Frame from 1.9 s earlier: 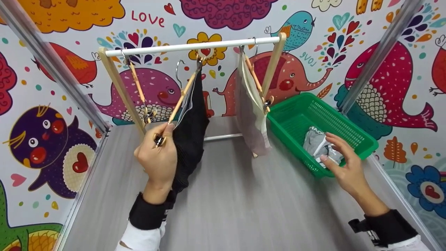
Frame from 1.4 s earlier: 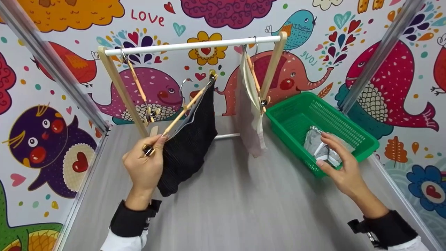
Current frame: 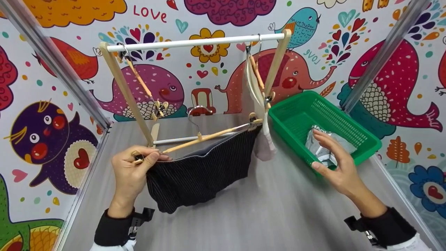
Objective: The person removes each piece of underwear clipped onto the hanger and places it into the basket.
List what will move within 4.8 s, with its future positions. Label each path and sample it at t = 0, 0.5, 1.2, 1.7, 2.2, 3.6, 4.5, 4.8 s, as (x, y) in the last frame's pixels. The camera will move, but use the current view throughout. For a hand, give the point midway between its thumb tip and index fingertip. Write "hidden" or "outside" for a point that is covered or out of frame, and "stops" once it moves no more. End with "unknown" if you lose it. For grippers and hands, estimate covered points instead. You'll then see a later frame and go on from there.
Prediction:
black striped underwear: (202, 173) (214, 182) (234, 184) (239, 186) (241, 187) (250, 184) (285, 192) (284, 194)
wooden clip hanger: (200, 139) (216, 150) (242, 156) (253, 156) (257, 155) (262, 155) stops
left hand: (160, 156) (175, 162) (201, 164) (213, 163) (218, 162) (212, 157) (214, 157) (221, 159)
right hand: (313, 154) (310, 154) (297, 153) (282, 157) (281, 159) (289, 162) stops

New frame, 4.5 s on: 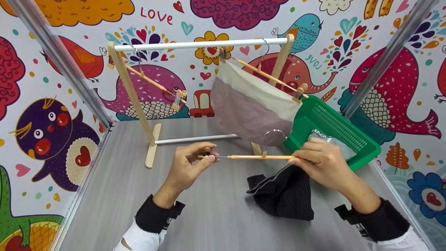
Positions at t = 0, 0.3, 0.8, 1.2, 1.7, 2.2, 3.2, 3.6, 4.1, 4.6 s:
wooden clip hanger: (263, 157) (262, 158) (261, 159) (260, 162) (255, 162) (252, 162) (251, 162) (250, 161) (242, 154) (228, 143)
left hand: (215, 156) (222, 158) (227, 163) (228, 171) (223, 171) (220, 173) (218, 173) (218, 172) (212, 171) (199, 165)
right hand: (289, 164) (287, 165) (285, 166) (285, 168) (290, 164) (298, 160) (298, 161) (297, 159) (299, 155) (292, 169)

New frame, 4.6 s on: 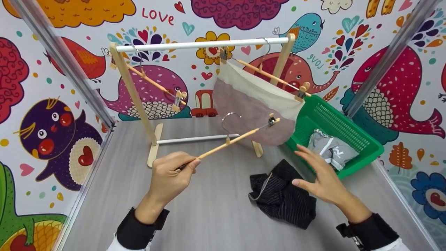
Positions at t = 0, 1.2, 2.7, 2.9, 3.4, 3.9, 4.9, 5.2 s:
black striped underwear: (284, 196) (277, 194) (279, 195) (285, 192) (289, 182) (298, 175) (327, 150) (338, 144)
wooden clip hanger: (229, 143) (203, 126) (203, 104) (201, 103) (197, 87) (197, 76) stops
left hand: (200, 165) (182, 155) (191, 134) (191, 130) (190, 113) (191, 99) stops
right hand: (293, 168) (280, 192) (288, 201) (291, 196) (296, 189) (305, 181) (336, 152) (349, 146)

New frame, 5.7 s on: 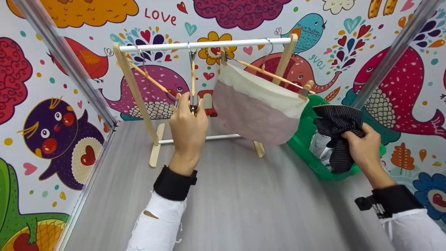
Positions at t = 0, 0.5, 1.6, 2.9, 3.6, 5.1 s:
black striped underwear: (337, 131) (330, 122) (322, 111) (314, 136) stops
wooden clip hanger: (265, 73) (265, 73) (265, 73) (265, 73) (265, 73) (251, 72)
left hand: (197, 100) (196, 104) (193, 113) (194, 132) (220, 129) (245, 93)
right hand: (345, 134) (336, 125) (331, 113) (303, 111) (298, 120) (316, 134)

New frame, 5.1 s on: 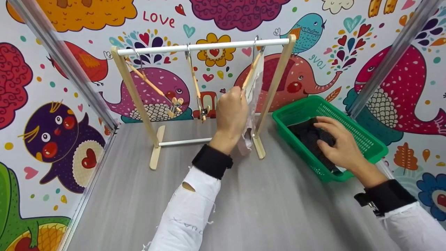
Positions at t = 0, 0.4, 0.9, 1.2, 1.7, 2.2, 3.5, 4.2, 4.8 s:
pink and white underwear: (251, 108) (246, 105) (241, 115) (237, 124) (234, 145) (240, 155) (258, 175) (260, 174) (263, 174)
wooden clip hanger: (249, 74) (244, 72) (238, 81) (237, 87) (240, 105) (242, 115) (269, 141) (271, 142) (274, 142)
left hand: (244, 95) (237, 95) (228, 107) (222, 116) (213, 129) (210, 135) (231, 150) (233, 144) (227, 149)
right hand: (316, 135) (316, 136) (316, 133) (318, 131) (321, 129) (317, 131) (292, 145) (296, 146) (300, 146)

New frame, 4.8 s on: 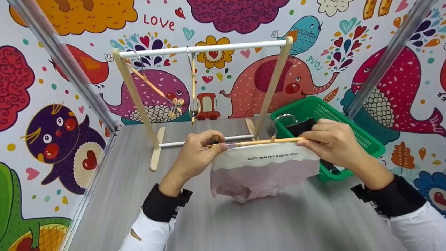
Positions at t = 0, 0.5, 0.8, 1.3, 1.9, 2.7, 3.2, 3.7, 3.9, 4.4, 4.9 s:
pink and white underwear: (262, 172) (268, 176) (306, 184) (299, 188) (299, 188) (296, 185) (296, 185) (278, 198) stops
wooden clip hanger: (272, 141) (272, 141) (270, 142) (268, 146) (265, 148) (257, 148) (255, 149) (254, 149) (253, 147) (248, 129) (247, 124)
left hand: (227, 148) (225, 150) (224, 150) (232, 157) (237, 161) (229, 160) (227, 160) (227, 161) (225, 159) (216, 153) (217, 150)
right hand: (298, 145) (298, 146) (297, 147) (294, 150) (292, 153) (303, 141) (304, 145) (304, 145) (303, 139) (303, 140) (294, 156)

